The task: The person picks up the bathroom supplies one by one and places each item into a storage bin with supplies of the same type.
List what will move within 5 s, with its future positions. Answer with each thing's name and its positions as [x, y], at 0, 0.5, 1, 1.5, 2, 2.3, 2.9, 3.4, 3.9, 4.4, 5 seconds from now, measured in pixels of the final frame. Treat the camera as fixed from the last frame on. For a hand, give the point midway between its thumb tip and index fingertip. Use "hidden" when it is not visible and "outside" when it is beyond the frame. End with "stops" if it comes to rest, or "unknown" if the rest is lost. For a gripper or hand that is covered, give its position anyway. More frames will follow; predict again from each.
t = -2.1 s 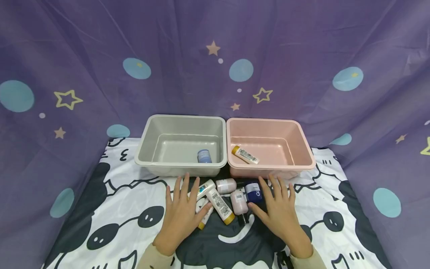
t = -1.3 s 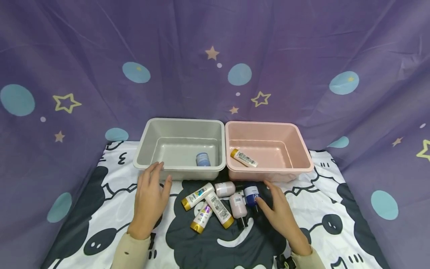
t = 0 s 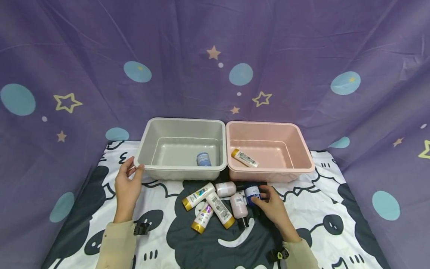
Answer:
dark blue bottle with black cap: [253, 196] [253, 196] [249, 185] [236, 157] [208, 128] [198, 122] [193, 130] [194, 150] stops
right hand: [251, 192] [252, 193] [249, 182] [236, 155] [206, 125] [196, 119] [189, 128] [194, 122] [218, 148] [237, 184] [235, 200]

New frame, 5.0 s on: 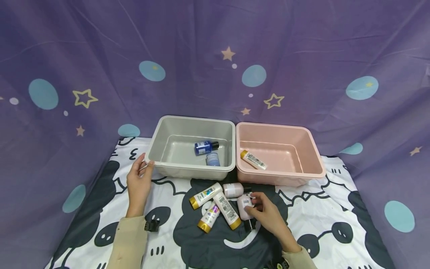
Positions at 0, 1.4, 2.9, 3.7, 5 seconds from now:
pale pink bottle with black cap: [246, 208] [246, 209] [235, 154] [207, 119] [178, 149]
right hand: [243, 201] [243, 202] [232, 146] [205, 114] [207, 122]

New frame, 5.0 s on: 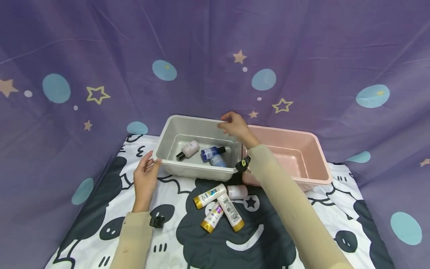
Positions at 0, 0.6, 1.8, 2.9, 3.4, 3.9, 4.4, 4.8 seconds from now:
pale pink bottle with black cap: [239, 192] [239, 192] [239, 192] [238, 193] [243, 195] [247, 195] [248, 189] [245, 176]
right hand: [215, 123] [235, 143] [253, 192] [249, 192] [255, 193] [260, 193] [262, 188] [259, 173]

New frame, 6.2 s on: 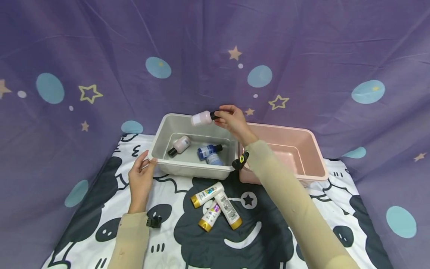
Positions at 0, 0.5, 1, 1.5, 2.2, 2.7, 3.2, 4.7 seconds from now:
pale pink bottle with black cap: [203, 118] [204, 128] [197, 143] stops
left hand: [146, 154] [146, 154] [146, 154] [146, 154] [146, 154] [146, 157] [165, 173] [196, 197]
right hand: [212, 111] [211, 117] [219, 114] [242, 121] [274, 141] [290, 151] [306, 157] [320, 171]

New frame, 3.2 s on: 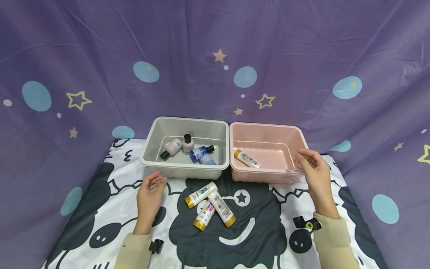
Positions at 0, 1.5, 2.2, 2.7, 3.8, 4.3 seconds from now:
white tube with gold cap and teal print: [201, 194] [201, 194] [201, 191] [200, 185] [256, 132] [269, 134]
left hand: [157, 175] [189, 197] [188, 193] [184, 184] [241, 123] [260, 124]
right hand: [293, 153] [308, 166] stops

